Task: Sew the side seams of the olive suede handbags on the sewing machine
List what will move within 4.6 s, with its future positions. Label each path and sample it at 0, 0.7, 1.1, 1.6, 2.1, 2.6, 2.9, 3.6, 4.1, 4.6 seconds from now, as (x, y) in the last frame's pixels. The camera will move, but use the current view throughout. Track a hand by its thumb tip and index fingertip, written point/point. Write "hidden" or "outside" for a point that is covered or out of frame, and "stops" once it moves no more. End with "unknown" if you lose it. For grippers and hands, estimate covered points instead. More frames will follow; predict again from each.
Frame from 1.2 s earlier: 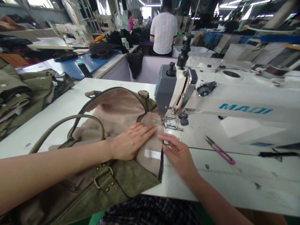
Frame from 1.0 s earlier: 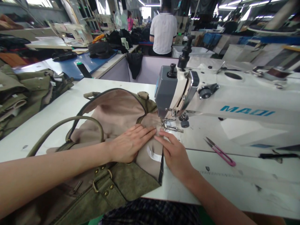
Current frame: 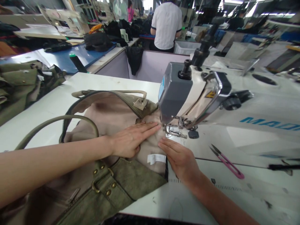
olive suede handbag with beige lining: (98, 159) (101, 144) (94, 155) (97, 167) (97, 165) (99, 148) (105, 159) (103, 150) (105, 152) (109, 147)
left hand: (136, 147)/(160, 128) (138, 132)/(161, 126) unknown
right hand: (167, 150)/(156, 145) (166, 147)/(156, 143) (165, 177)/(151, 175) (155, 195)/(145, 195) (159, 192)/(150, 193) (160, 184)/(152, 182) (166, 202)/(152, 193) (159, 203)/(150, 205) (160, 207)/(147, 202) (164, 194)/(153, 185)

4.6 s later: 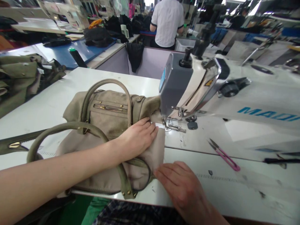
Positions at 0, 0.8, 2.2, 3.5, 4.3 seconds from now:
olive suede handbag with beige lining: (110, 137) (116, 122) (65, 143) (54, 166) (72, 168)
left hand: (151, 137)/(158, 128) (153, 154)/(160, 141) unknown
right hand: (163, 181)/(152, 174) (170, 150)/(158, 140) (134, 145)/(124, 127) (127, 197)/(116, 160) (124, 205)/(113, 197)

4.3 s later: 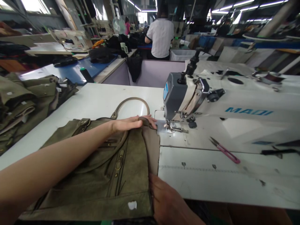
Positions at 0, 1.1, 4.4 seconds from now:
olive suede handbag with beige lining: (101, 166) (99, 167) (108, 160)
left hand: (146, 123)/(154, 129) (157, 135)/(153, 131) (143, 179)/(154, 165)
right hand: (142, 198)/(132, 192) (152, 175)/(143, 166) (170, 201)/(155, 195)

